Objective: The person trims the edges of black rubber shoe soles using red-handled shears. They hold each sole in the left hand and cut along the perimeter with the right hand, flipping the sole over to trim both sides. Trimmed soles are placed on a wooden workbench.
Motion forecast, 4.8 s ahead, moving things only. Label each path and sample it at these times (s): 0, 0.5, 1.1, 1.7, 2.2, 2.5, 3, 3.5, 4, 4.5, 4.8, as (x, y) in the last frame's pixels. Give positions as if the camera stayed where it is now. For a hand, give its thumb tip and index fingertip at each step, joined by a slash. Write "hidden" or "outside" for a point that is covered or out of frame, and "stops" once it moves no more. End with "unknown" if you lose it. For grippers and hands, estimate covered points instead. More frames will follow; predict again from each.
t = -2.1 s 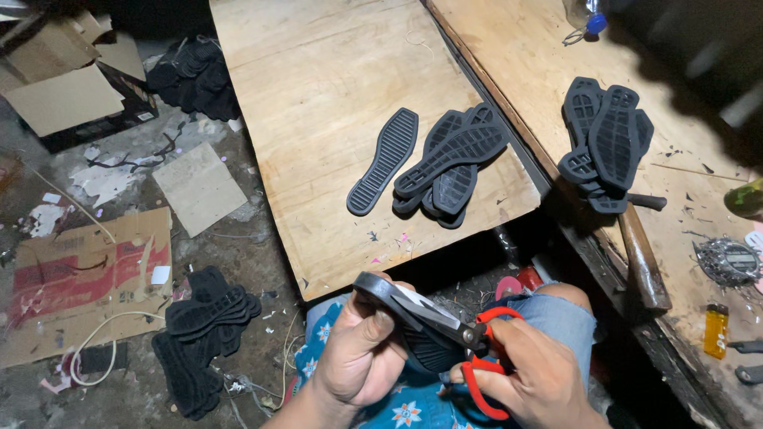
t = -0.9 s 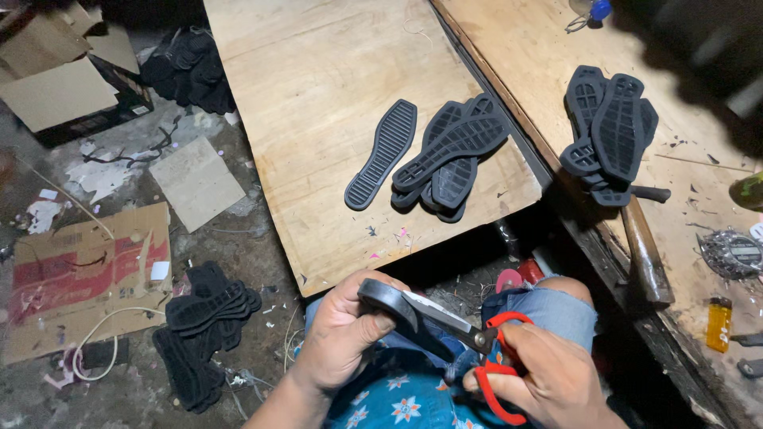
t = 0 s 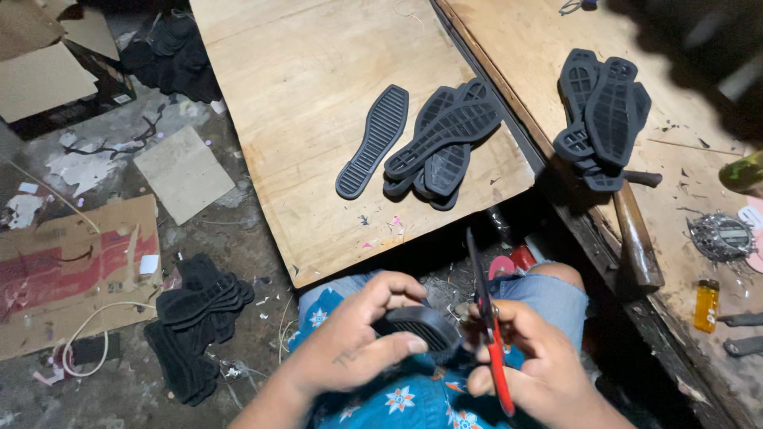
red-handled shears: (488, 319) (523, 299) (467, 328) (483, 330) (491, 328) (474, 334) (464, 341) (462, 337) (475, 330) (451, 334) (453, 335)
black rubber shoe sole: (420, 330) (402, 310) (343, 270) (290, 267) (314, 246) (330, 258) (314, 273) (330, 278) (317, 254) (357, 289) (360, 294)
left hand: (417, 347)/(422, 300) (380, 325)/(408, 283) (347, 279)/(365, 265) (356, 288)/(362, 274) (361, 287)/(369, 266) (356, 289)/(364, 250) (359, 297)/(349, 275) (372, 302)/(365, 280) (344, 281)/(358, 266) (370, 300)/(367, 284) (375, 308)/(370, 287)
right hand: (471, 382)/(477, 313) (468, 350)/(479, 305) (453, 373)/(475, 323) (481, 382)/(499, 326) (495, 368)/(501, 326) (477, 384)/(486, 327) (470, 393)/(475, 343) (465, 391)/(479, 335) (480, 373)/(486, 331) (458, 377)/(472, 325) (457, 378)/(472, 333)

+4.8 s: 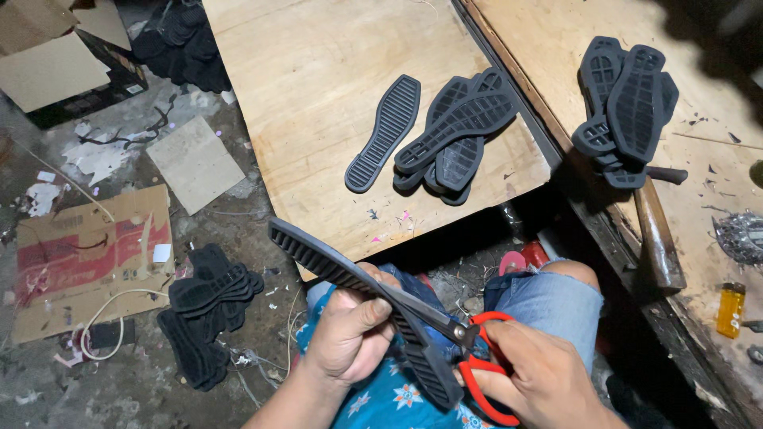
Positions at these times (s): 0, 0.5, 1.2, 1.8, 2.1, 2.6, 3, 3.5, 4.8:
red-handled shears: (461, 334) (479, 318) (470, 331) (473, 342) (476, 334) (471, 331) (478, 333) (497, 342) (494, 345)
black rubber shoe sole: (367, 291) (376, 291) (383, 296) (390, 304) (389, 302) (407, 310) (413, 312) (399, 317) (401, 320)
left hand: (382, 306)/(378, 283) (364, 289)/(374, 260) (384, 300)/(388, 277) (367, 317)/(386, 281) (373, 299)/(385, 285) (394, 312)/(405, 294) (375, 309)/(399, 286) (394, 326)/(396, 313) (404, 333)/(406, 321)
right hand: (465, 378)/(482, 333) (472, 367)/(484, 311) (467, 384)/(479, 342) (473, 391)/(488, 347) (472, 385)/(487, 326) (465, 382)/(481, 330) (471, 382)/(486, 333) (506, 396)/(512, 332) (510, 401)/(516, 341)

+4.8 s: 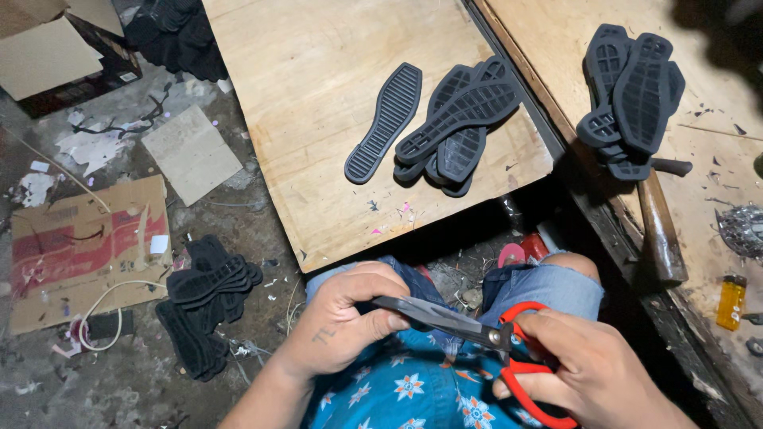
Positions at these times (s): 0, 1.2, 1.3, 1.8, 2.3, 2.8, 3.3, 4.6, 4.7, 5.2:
red-handled shears: (495, 337) (491, 334) (491, 336) (496, 336) (496, 338) (493, 337) (523, 318) (473, 334) (476, 336) (486, 334)
black rubber shoe sole: (403, 312) (400, 301) (400, 301) (399, 304) (392, 303) (399, 315) (380, 164) (357, 260) (355, 258) (349, 257)
left hand: (406, 325)/(408, 314) (388, 308)/(394, 288) (386, 306)/(391, 285) (388, 310)/(390, 283) (389, 310)/(386, 267) (401, 324)/(405, 271) (275, 241)/(255, 215) (385, 293)/(390, 261) (384, 291)/(396, 261) (389, 297)/(394, 266)
right hand: (510, 392)/(516, 334) (492, 385)/(507, 331) (492, 383)/(504, 331) (497, 389)/(509, 335) (503, 394)/(511, 340) (502, 389)/(509, 335) (510, 367)/(523, 327) (462, 386)/(475, 333) (466, 385)/(478, 337) (482, 386)/(491, 332)

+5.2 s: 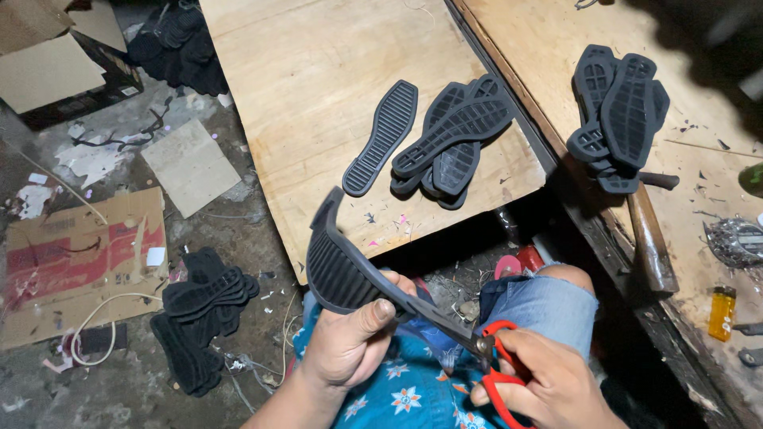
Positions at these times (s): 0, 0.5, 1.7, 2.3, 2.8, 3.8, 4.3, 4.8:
red-handled shears: (482, 346) (489, 331) (551, 277) (508, 294) (477, 303) (494, 304) (505, 315) (548, 264)
black rubber shoe sole: (346, 268) (349, 269) (445, 303) (391, 315) (398, 323) (390, 339) (369, 347) (450, 321)
left hand: (385, 309)/(390, 278) (359, 294)/(375, 247) (451, 425)/(463, 393) (332, 290)/(392, 228) (342, 283)/(402, 241) (362, 275)/(423, 263) (361, 275)/(418, 320) (407, 314)/(390, 320)
right hand: (478, 398)/(487, 343) (471, 383)/(486, 329) (493, 325)/(513, 283) (485, 352)/(512, 284) (480, 345)/(507, 298) (500, 344)/(524, 299) (520, 354)/(539, 311) (507, 319)/(508, 288)

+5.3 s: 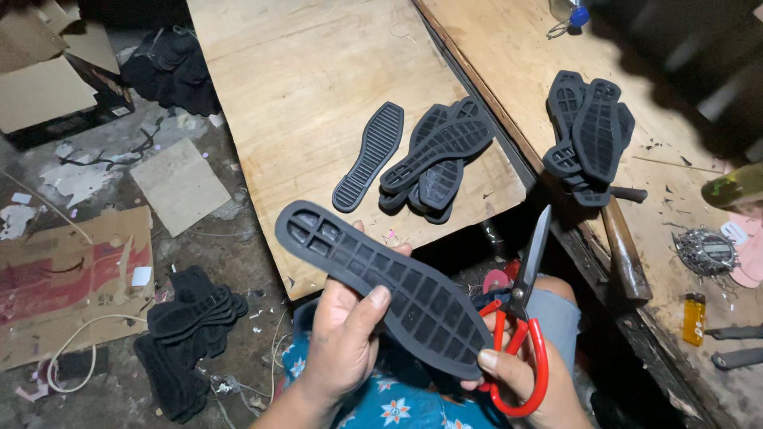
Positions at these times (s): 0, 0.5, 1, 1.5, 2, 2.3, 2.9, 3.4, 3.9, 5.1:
red-handled shears: (517, 298) (485, 318) (477, 327) (478, 330) (478, 330) (477, 330) (474, 329) (464, 326) stops
black rubber shoe sole: (387, 286) (377, 285) (366, 293) (367, 296) (368, 296) (368, 296) (375, 296) (385, 295) (404, 308) (313, 363)
left hand: (379, 290)/(385, 253) (374, 292)/(381, 257) (354, 288)/(371, 259) (351, 288)/(370, 265) (355, 292)/(374, 273) (362, 297)/(378, 278) (383, 322)/(394, 289) (367, 296)/(375, 253) (354, 297)/(384, 256) (324, 258)/(387, 256)
right hand: (487, 352)/(475, 331) (472, 358)/(469, 324) (483, 367)/(500, 322) (484, 372)/(501, 330) (486, 371)/(499, 334) (487, 372)/(500, 331) (483, 369)/(494, 328) (456, 369)/(480, 318) (464, 357)/(485, 318) (455, 364)/(483, 315)

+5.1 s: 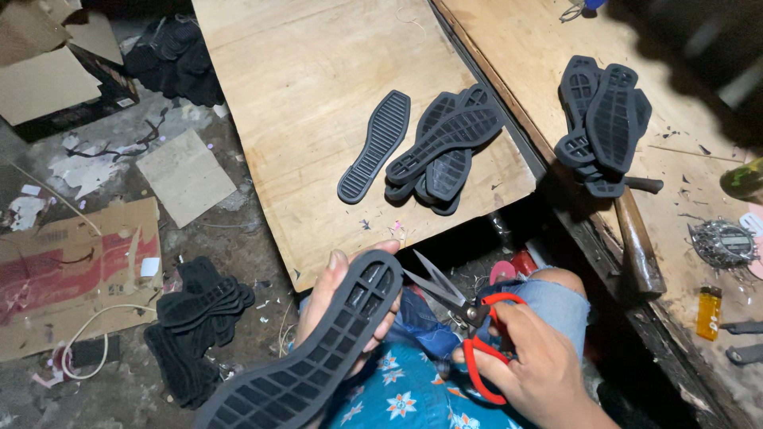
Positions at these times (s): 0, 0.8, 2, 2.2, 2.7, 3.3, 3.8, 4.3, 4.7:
red-handled shears: (471, 313) (465, 317) (522, 271) (484, 320) (492, 309) (482, 320) (478, 321) (485, 317) (519, 281)
black rubber shoe sole: (320, 355) (329, 360) (450, 297) (428, 336) (327, 267) (331, 274) (336, 275) (369, 279) (453, 318)
left hand: (330, 250)/(393, 249) (332, 263)/(395, 256) (440, 397)/(415, 322) (412, 353)/(447, 305) (346, 292)/(312, 226) (345, 291)/(326, 233) (352, 294)/(333, 236) (384, 304)/(389, 260) (431, 362)/(408, 313)
right hand: (462, 357)/(491, 309) (462, 358)/(486, 318) (486, 345)/(474, 298) (462, 384)/(458, 324) (484, 354)/(513, 301) (489, 360)/(510, 312) (485, 360)/(502, 320) (477, 361)/(491, 323) (492, 331)/(488, 307)

